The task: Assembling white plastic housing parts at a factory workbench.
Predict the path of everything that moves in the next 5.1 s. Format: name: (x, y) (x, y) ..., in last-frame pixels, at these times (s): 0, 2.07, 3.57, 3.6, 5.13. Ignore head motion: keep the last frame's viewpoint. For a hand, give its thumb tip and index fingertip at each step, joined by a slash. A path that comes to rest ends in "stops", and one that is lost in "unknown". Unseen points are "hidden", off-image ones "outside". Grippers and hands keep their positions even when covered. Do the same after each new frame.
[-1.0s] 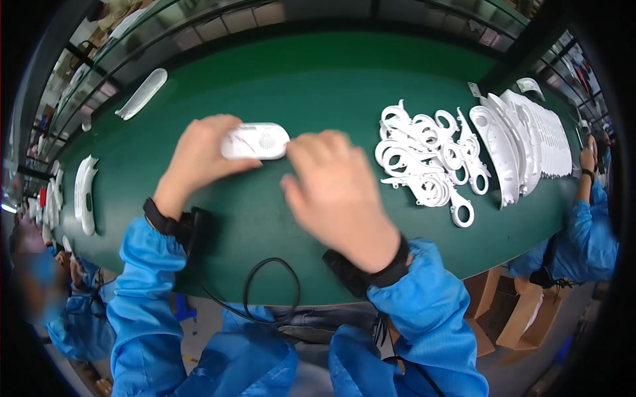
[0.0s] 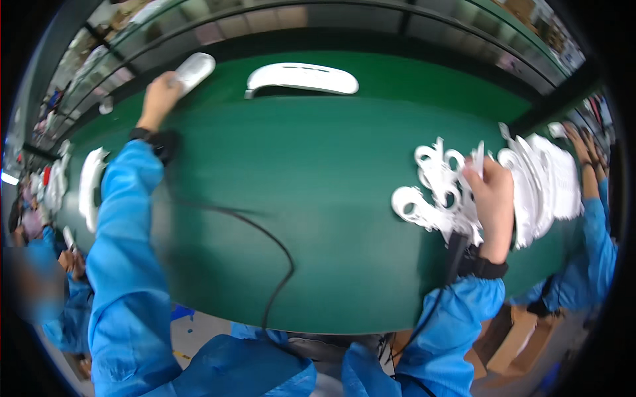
white curved housing shell: (191, 73) (265, 208) stops
right hand: (466, 173)/(469, 164) (436, 167)/(439, 135) (411, 177)/(425, 144) (413, 174)/(426, 142) (422, 183)/(431, 162)

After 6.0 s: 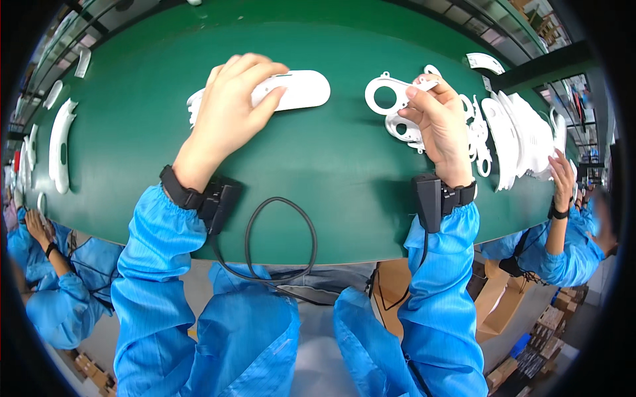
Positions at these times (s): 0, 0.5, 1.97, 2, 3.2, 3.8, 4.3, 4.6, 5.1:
white curved housing shell: (266, 93) (248, 94) (267, 100) (268, 100) (273, 90) outside (337, 5) stops
white curved housing shell: hidden hidden hidden hidden outside outside outside (333, 3) (262, 104)
white plastic ring bracket: (397, 95) (329, 101) (299, 94) (299, 94) (291, 89) hidden hidden hidden hidden
left hand: (278, 90)/(283, 74) (317, 111)/(336, 138) (279, 95)/(288, 84) (278, 95)/(287, 84) (271, 108)/(284, 83) (265, 12)/outside outside (284, 10)/(304, 2) (285, 122)/(278, 80)
right hand: (409, 88)/(411, 82) (311, 154)/(313, 139) (318, 111)/(310, 94) (313, 113)/(306, 97) (315, 132)/(308, 87) (309, 114)/(321, 80) (292, 118)/(306, 80) (322, 110)/(320, 107) (423, 107)/(413, 86)

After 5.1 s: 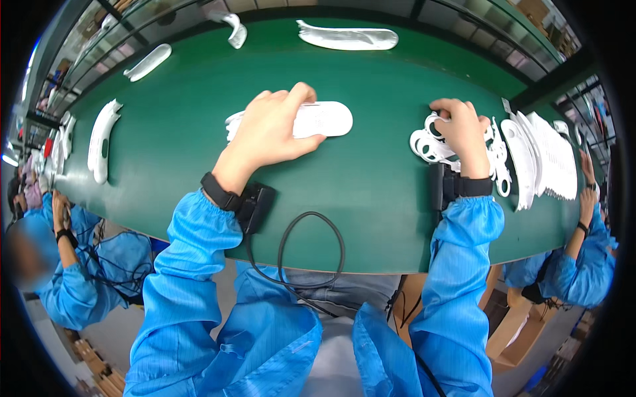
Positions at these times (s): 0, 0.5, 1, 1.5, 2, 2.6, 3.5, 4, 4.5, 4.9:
white curved housing shell: (296, 120) (286, 132) (279, 127) (283, 133) (158, 118) (115, 147) stops
white curved housing shell: (235, 29) (235, 29) (235, 29) (235, 29) (235, 29) (235, 29) (271, 115) (276, 148) stops
white plastic ring bracket: (437, 123) (434, 116) (430, 107) (365, 132) (354, 146) (326, 128) (369, 110) (316, 130) (316, 149) (315, 153)
left hand: (316, 138)/(310, 101) (332, 153)/(336, 110) (313, 145)/(316, 101) (315, 152)/(323, 102) (165, 129)/(158, 111) (269, 48)/(253, 44) (208, 98)/(216, 108) (248, 134)/(243, 102) (298, 159)/(304, 142) (296, 157)/(301, 147)
right hand: (443, 127)/(434, 107) (453, 121)/(450, 115) (437, 102)/(425, 80) (371, 120)/(365, 105) (367, 125)/(362, 124) (347, 144)/(344, 132) (390, 128)/(388, 114) (340, 154)/(342, 144) (341, 171)/(339, 159) (333, 178)/(333, 163)

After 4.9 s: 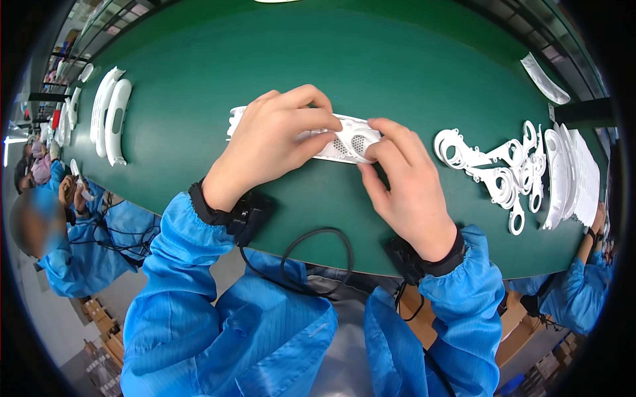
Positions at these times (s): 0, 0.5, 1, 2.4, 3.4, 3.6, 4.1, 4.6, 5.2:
white curved housing shell: (308, 136) (307, 135) (310, 136) outside outside stops
white curved housing shell: (144, 27) (144, 27) (144, 27) (144, 27) (329, 71) (319, 129) (236, 146) (289, 125) (302, 114)
white plastic ring bracket: hidden hidden hidden hidden (424, 114) (431, 114) (386, 95) (356, 112) (352, 113)
white plastic ring bracket: hidden hidden hidden (439, 146) (399, 161) (399, 161) (399, 161) (399, 161) hidden
left hand: (324, 138)/(331, 128) (320, 127)/(332, 117) (318, 157)/(339, 128) outside (283, 51)/(265, 57) (302, 89)/(280, 96) (326, 118)/(338, 82) (322, 105)/(337, 97) (327, 126)/(341, 105)
right hand: (366, 169)/(369, 153) (369, 166)/(374, 151) (360, 179)/(364, 148) (435, 134)/(442, 119) (455, 111)/(444, 100) (451, 131)/(448, 113) (403, 113)/(410, 107) (360, 139)/(368, 121) (364, 142)/(364, 130)

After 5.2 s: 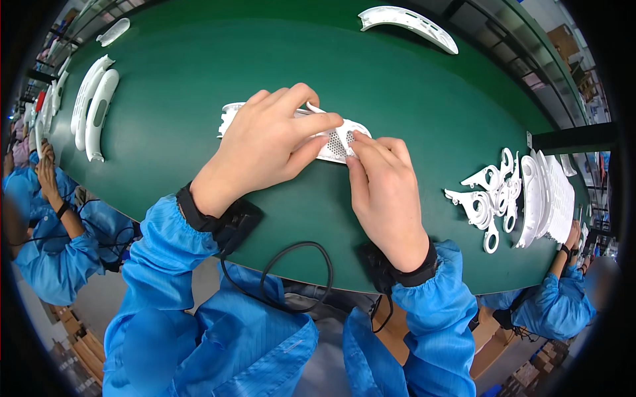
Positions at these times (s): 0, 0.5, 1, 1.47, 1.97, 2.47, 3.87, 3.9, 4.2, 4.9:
white curved housing shell: (301, 131) (301, 134) (333, 131) outside (482, 64) stops
white curved housing shell: (113, 32) (113, 32) (113, 32) (113, 32) (113, 32) (157, 11) (363, 146) (364, 145) (377, 146) (363, 138)
white plastic ring bracket: hidden hidden hidden (374, 177) (407, 169) (390, 129) (381, 140) stops
left hand: (315, 144)/(332, 124) (303, 158)/(327, 130) (302, 145)/(322, 117) (324, 22)/outside (234, 7)/outside (148, 9)/(141, 7) (348, 133)/(368, 124) (352, 135)/(370, 127) (351, 136)/(369, 131) (356, 145)/(369, 128)
right hand: (350, 162)/(351, 150) (345, 190)/(347, 152) (349, 181)/(352, 144) (367, 185)/(373, 158) (406, 161)/(398, 146) (401, 159)/(399, 117) (385, 166)/(389, 157) (386, 168)/(390, 158) (385, 165)/(388, 157) (386, 169)/(386, 151)

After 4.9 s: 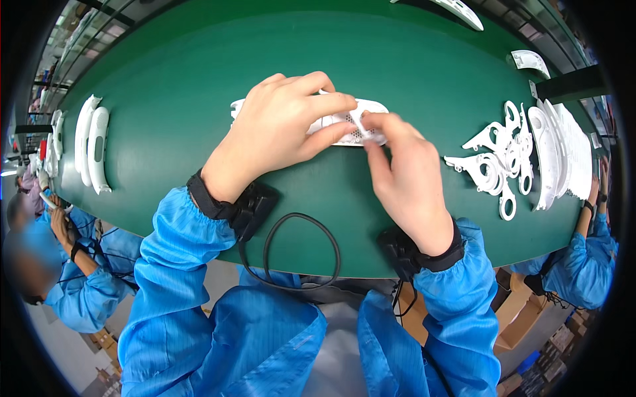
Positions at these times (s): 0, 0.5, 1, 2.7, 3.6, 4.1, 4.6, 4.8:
white curved housing shell: (316, 119) (312, 117) (326, 121) outside hidden hidden hidden hidden
left hand: (337, 125)/(347, 105) (328, 147)/(350, 113) (325, 139)/(347, 104) (295, 36)/(295, 10) (478, 279)/(508, 273) (492, 253)/(518, 235) (490, 257)/(499, 255) (492, 262)/(502, 260)
right hand: (374, 145)/(370, 126) (385, 170)/(374, 136) (374, 167)/(368, 132) (467, 103)/(458, 92) (409, 275)/(400, 280) (382, 234)/(383, 233) (380, 237)/(382, 245) (380, 231)/(381, 238)

